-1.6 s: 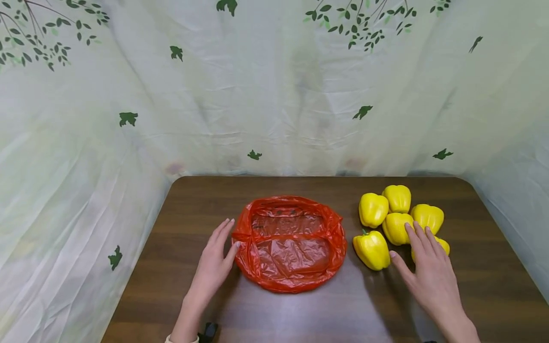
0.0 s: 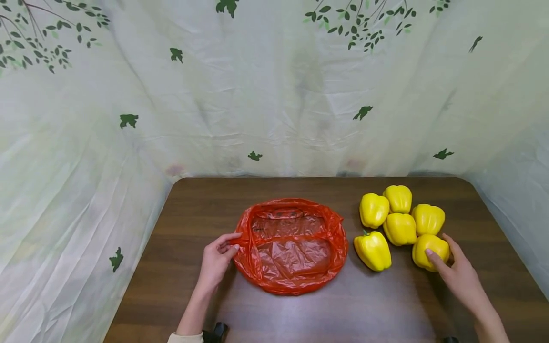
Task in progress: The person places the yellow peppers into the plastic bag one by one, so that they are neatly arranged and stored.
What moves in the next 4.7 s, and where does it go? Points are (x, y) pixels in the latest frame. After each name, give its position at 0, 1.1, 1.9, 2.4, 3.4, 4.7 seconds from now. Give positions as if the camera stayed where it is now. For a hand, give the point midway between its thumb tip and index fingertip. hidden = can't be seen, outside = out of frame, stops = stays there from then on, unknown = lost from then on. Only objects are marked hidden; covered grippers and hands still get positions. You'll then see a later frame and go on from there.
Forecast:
yellow bell pepper: (431, 252) (433, 252) (431, 253) (424, 248) (387, 237) (342, 231)
right hand: (429, 241) (429, 246) (427, 249) (420, 243) (383, 233) (337, 226)

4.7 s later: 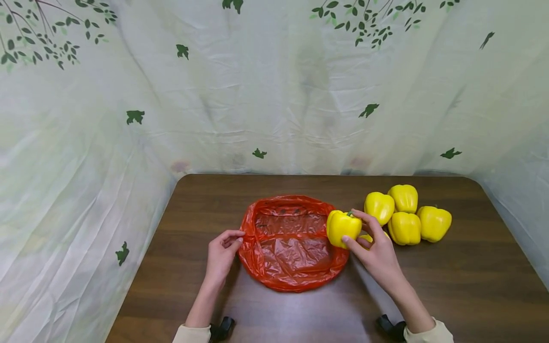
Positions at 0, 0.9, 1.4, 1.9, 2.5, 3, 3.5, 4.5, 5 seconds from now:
yellow bell pepper: (344, 229) (324, 223) (309, 222) (297, 224) (284, 218) (272, 214) (270, 216) stops
right hand: (340, 224) (319, 218) (303, 216) (288, 219) (273, 212) (262, 211) (259, 213) stops

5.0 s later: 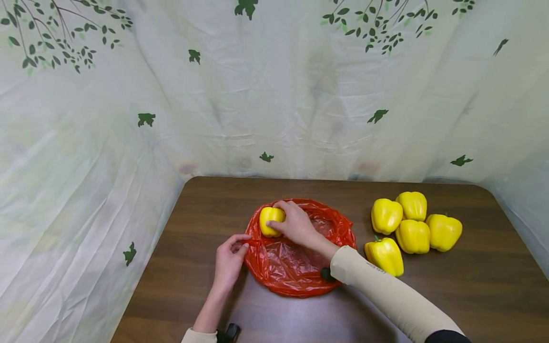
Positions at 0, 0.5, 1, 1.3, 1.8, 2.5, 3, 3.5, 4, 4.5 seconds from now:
right hand: (263, 216) (265, 211) (286, 213) (300, 220) (326, 232) (359, 245) (374, 244) (376, 241) stops

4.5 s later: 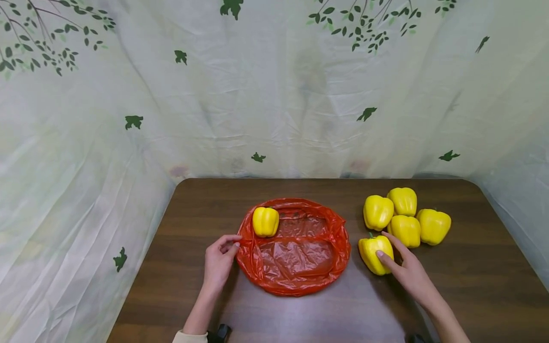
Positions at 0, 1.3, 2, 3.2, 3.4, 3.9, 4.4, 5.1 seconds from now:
yellow bell pepper: (376, 254) (373, 263) (365, 247) (308, 223) (303, 219) (293, 219) stops
right hand: (371, 240) (365, 249) (361, 239) (304, 216) (298, 209) (285, 207) stops

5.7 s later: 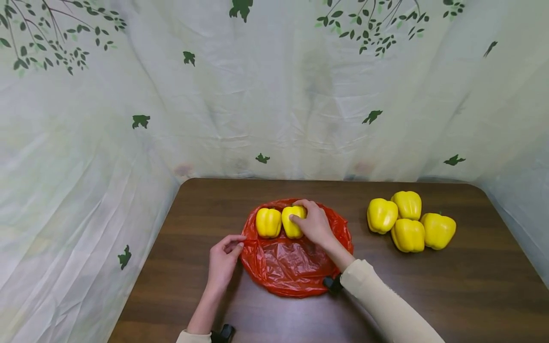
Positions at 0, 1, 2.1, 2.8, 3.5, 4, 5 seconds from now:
right hand: (284, 210) (299, 214) (349, 227) (387, 238) (418, 235) (428, 228) (438, 221)

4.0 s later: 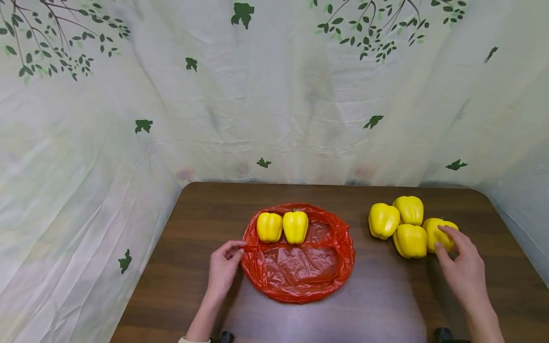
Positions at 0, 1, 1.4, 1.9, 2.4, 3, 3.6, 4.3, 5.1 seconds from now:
yellow bell pepper: (441, 234) (440, 235) (442, 237) (454, 231) (438, 231) (409, 231) (382, 227) (352, 227) (326, 229)
right hand: (430, 233) (440, 226) (443, 231) (456, 228) (441, 226) (411, 224) (382, 223) (350, 222) (322, 223)

